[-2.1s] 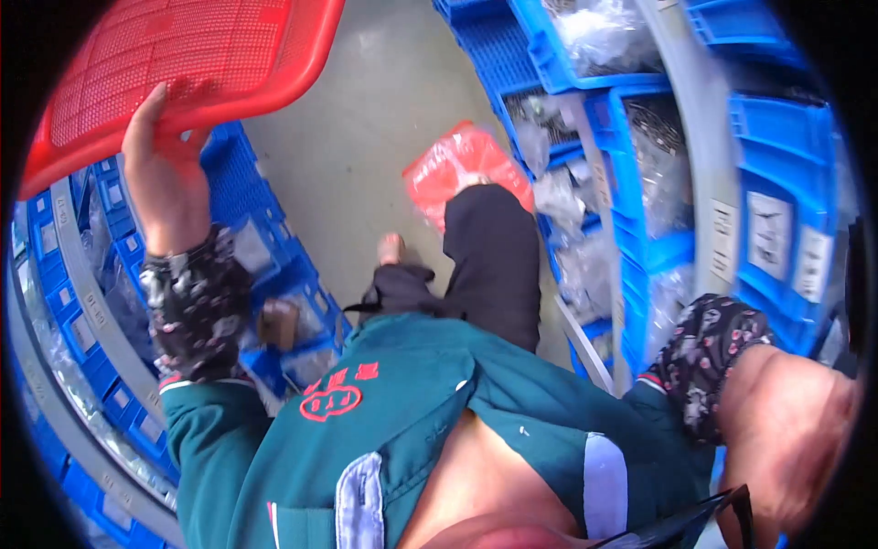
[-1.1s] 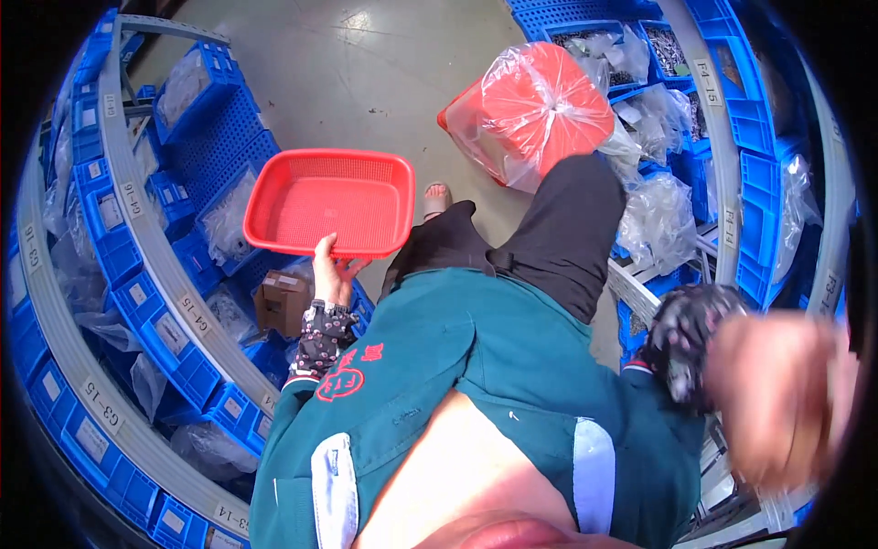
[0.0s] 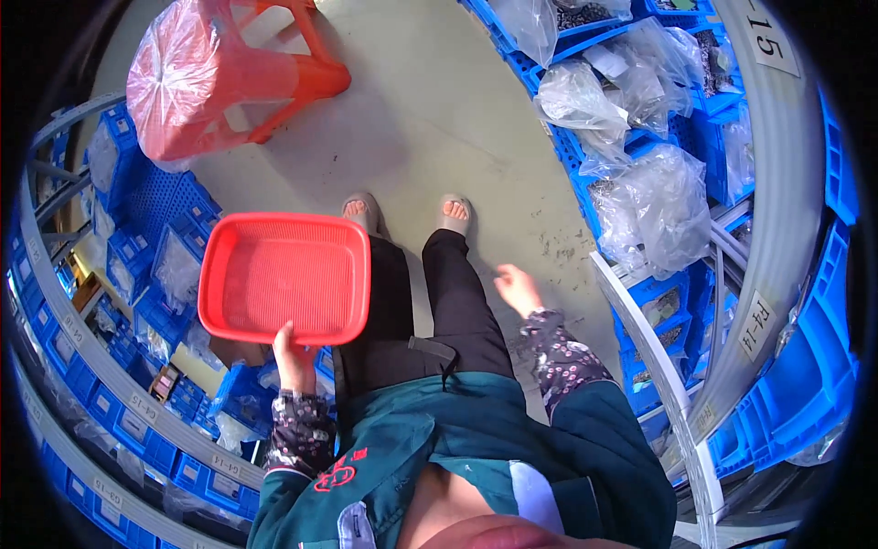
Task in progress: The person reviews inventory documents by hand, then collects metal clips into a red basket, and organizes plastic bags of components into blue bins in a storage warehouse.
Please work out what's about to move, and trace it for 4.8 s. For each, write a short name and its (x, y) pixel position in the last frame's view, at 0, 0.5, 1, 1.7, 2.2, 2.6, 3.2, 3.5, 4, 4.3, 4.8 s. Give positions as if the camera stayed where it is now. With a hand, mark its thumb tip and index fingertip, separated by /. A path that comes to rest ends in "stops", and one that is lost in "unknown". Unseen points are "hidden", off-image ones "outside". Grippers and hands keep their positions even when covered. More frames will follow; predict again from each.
red plastic basket: (285, 277) (335, 180) (421, 98) (491, 125) stops
zip bag of small metal pins: hidden hidden hidden (644, 109) (644, 109) (623, 79) (622, 105) stops
large cloudy bag of components: (579, 99) (579, 99) (579, 99) (579, 99) (579, 99) (579, 99) (564, 91) (569, 86) (567, 80) (560, 75) (552, 69)
left hand: (287, 324)/(292, 316) (320, 219)/(330, 218) (387, 121)/(378, 116) (395, 63)/(396, 34) (530, 89)/(566, 84) (537, 74)/(556, 60) (588, 99)/(600, 83) (561, 99)/(577, 81) (557, 95)/(584, 84) (555, 108)/(588, 94) (555, 116)/(583, 95)
right hand: (494, 279)/(497, 268) (536, 278)/(537, 271) (600, 167)/(600, 160) (611, 120)/(626, 113) (612, 115)/(625, 108) (621, 94)/(625, 87) (595, 118)/(598, 109) (644, 115)/(644, 112) (657, 117)/(654, 113) (644, 100)/(657, 107) (637, 94)/(643, 93)

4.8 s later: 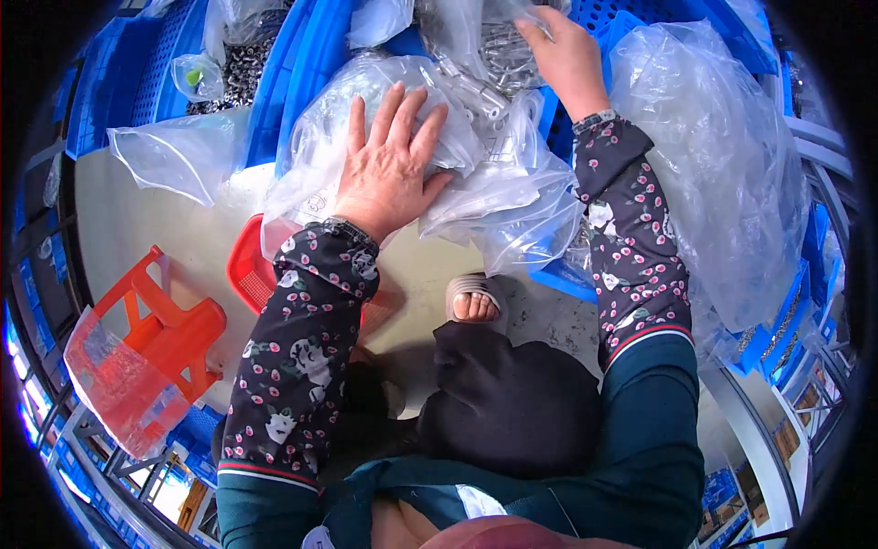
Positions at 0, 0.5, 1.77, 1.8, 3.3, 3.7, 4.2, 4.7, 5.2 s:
zip bag of small metal pins: (502, 49) (481, 68) (388, 333) (387, 325) (411, 288) stops
large cloudy bag of components: (359, 130) (337, 139) (364, 127) (360, 128) (392, 146) (386, 161) stops
clear bag of metal tubes: (473, 93) (473, 93) (473, 93) (473, 93) (482, 100) (470, 80) (465, 68) (479, 71) (466, 69)
folded white paper slips: hidden hidden hidden hidden (523, 106) (493, 79) (452, 47) (409, 19) (521, 8)
left hand: (444, 174)/(445, 109) (432, 187)/(437, 123) (440, 160)/(456, 94) (434, 161)/(450, 98) (406, 146)/(390, 103) (406, 90)/(390, 79) (343, 20)/(325, 33) (363, 13)/(361, 17) (408, 20)/(419, 9)
right hand: (518, 21)/(527, 12) (460, 123)/(454, 113) (397, 388)/(391, 377) (393, 378)/(389, 369) (577, 87)/(574, 67) (602, 14)/(600, 0) (548, 20)/outside (518, 49)/(521, 15) outside

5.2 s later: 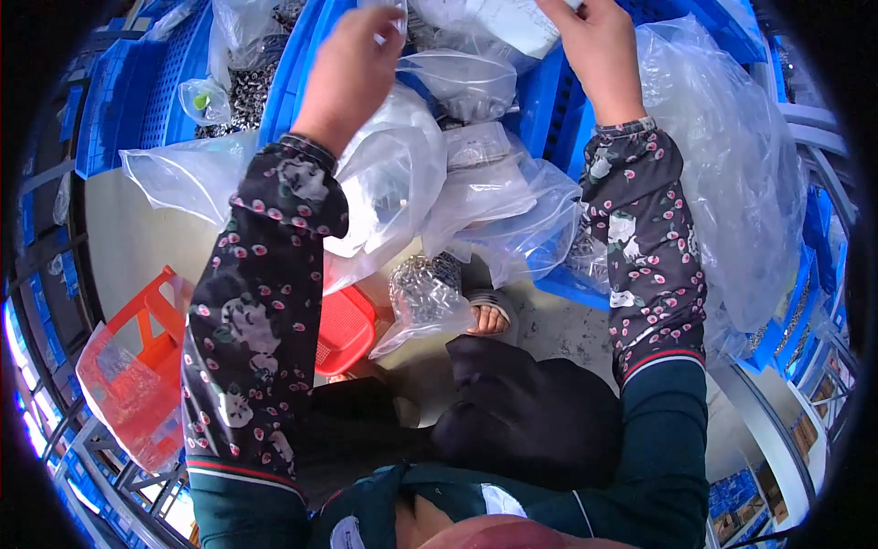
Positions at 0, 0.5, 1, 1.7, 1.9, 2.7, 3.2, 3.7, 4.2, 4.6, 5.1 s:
large cloudy bag of components: (387, 178) (387, 178) (387, 178) (390, 189) (397, 178) (408, 190) (388, 157) (348, 128) (347, 131) (360, 136) (357, 137)
clear bag of metal tubes: (466, 85) (466, 94) (464, 103) (448, 108) (462, 88) (479, 66) (408, 59) stops
folded white paper slips: (514, 21) (519, 11) (458, 80) (451, 110) hidden hidden hidden hidden hidden hidden hidden
clear parts bag with white paper: (480, 181) (480, 181) (480, 181) (480, 181) (480, 181) (480, 181) (480, 181) (494, 193) (506, 165) (516, 140) (521, 87)
left hand: (407, 39)/(417, 28) (409, 105)/(440, 87) (405, 101)/(419, 89) (402, 135)/(418, 110) (404, 150)/(395, 100) (441, 236)/(403, 146) (332, 186)/(330, 178) (261, 98)/(242, 112) (264, 92)/(235, 115) (270, 98)/(251, 113) (279, 110)/(265, 115)
right hand: outside (547, 17)/(552, 11) (504, 86)/(502, 74) (470, 122)/(455, 78) (493, 96)/(489, 64) outside (510, 214)/(520, 151) (540, 247)/(530, 215) (566, 190)/(580, 187) (570, 144)/(587, 143) (576, 22)/(594, 34)

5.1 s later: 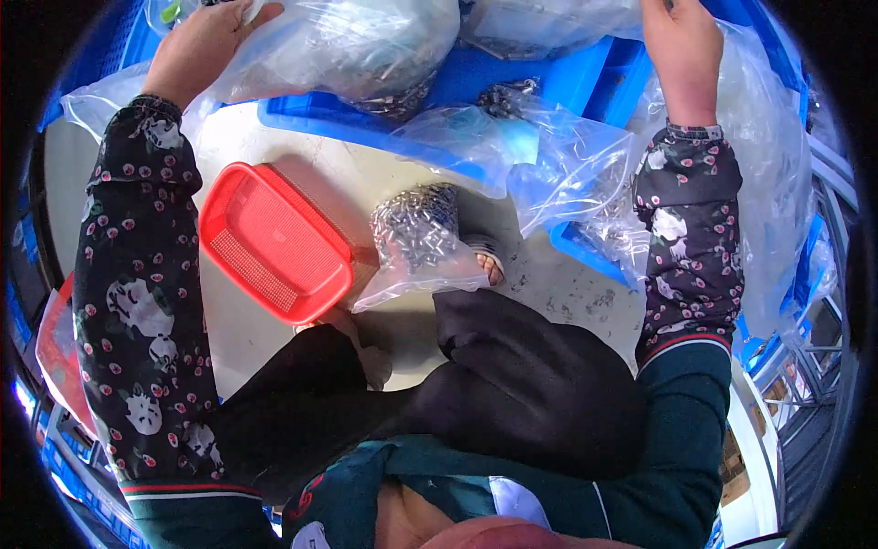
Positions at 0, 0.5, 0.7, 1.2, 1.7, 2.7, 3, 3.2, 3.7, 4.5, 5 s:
large cloudy bag of components: (350, 48) (335, 58) (374, 55) (331, 54) (295, 39) (249, 45) (309, 21) (313, 28) (316, 44) (327, 45) (327, 55)
clear parts bag with white paper: (556, 21) (519, 98) (527, 69) (572, 47) (569, 34) (572, 38) (487, 90) (489, 112) (478, 162) stops
clear parts bag with teal label: (477, 135) (477, 135) (477, 135) (477, 135) (474, 70) (459, 63) hidden hidden hidden hidden hidden
left hand: (263, 14)/(244, 23) (243, 29)/outside (302, 23)/outside (385, 126)/(432, 88) (380, 54)/(406, 37) (368, 13)/(383, 15) (368, 86)/(393, 57) (406, 103)/(432, 64) (395, 105)/(432, 63) (390, 106)/(434, 68) (387, 120)/(428, 82)
right hand: outside (581, 215)/(546, 168) (591, 134)/(564, 85) outside outside outside (480, 133)/(487, 124) (461, 182)/(459, 155) outside (526, 7)/outside (526, 97)/(519, 88)

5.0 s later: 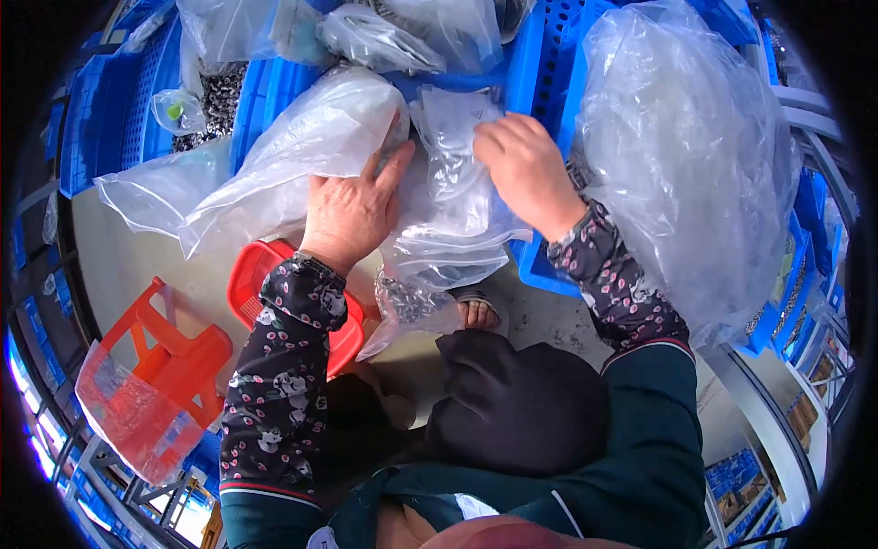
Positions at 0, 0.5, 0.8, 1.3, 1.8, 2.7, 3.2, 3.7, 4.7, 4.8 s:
zip bag of small metal pins: (412, 305) (412, 305) (412, 305) (412, 305) (412, 305) (412, 305) (412, 305) (412, 293) (430, 268) (433, 270)
large cloudy bag of components: (313, 144) (312, 142) (308, 140) (303, 155) (299, 165) (287, 170) (297, 178) hidden hidden hidden
clear bag of metal tubes: (380, 41) (380, 41) (380, 41) (352, 29) (344, 47) hidden hidden hidden hidden hidden
left hand: (377, 192)/(405, 152) (375, 180)/(404, 141) (375, 183)/(400, 143) (377, 196)/(391, 146) (377, 203)/(384, 158) (368, 205)/(376, 165) (381, 208)/(399, 176) (378, 313)/(385, 279) (461, 317)/(454, 304) (444, 298)/(444, 294)
right hand: (493, 148)/(484, 142) (477, 170)/(467, 162) (454, 54)/(482, 10) (414, 29)/(414, 7) (391, 5)/outside (315, 57)/(298, 53) (404, 31)/(393, 23) (627, 139)/(612, 122) (464, 298)/(470, 311) (465, 303)/(473, 318)

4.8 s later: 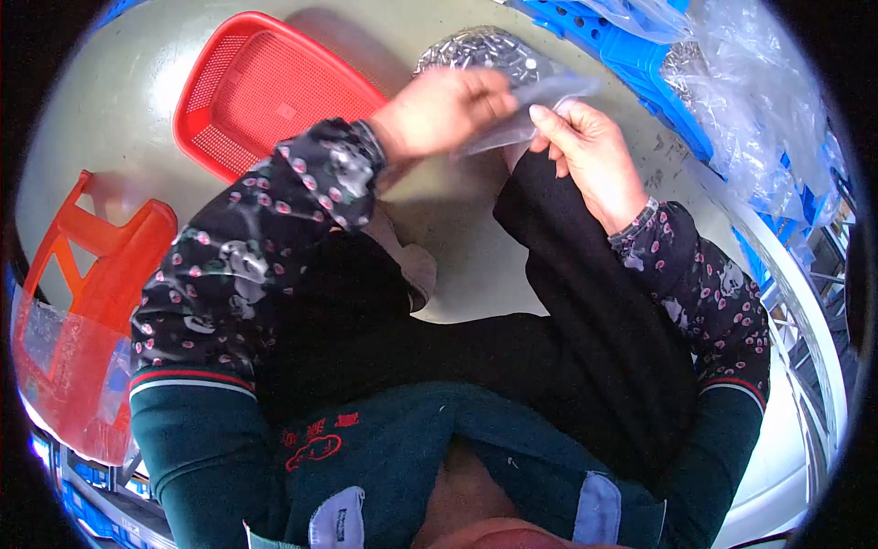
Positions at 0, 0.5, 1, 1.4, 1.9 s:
zip bag of small metal pins: (494, 71) (494, 83) (468, 50) (473, 57) (478, 59)
left hand: (507, 106)/(497, 106) (453, 73)/(430, 69) (401, 12)/(377, 16) (430, 66)/(387, 82) (330, 100)/(335, 112)
right hand: (536, 114)/(539, 135) (534, 111)/(549, 138) (527, 84)/(537, 102) (528, 94)/(540, 108) (566, 105)/(536, 39)

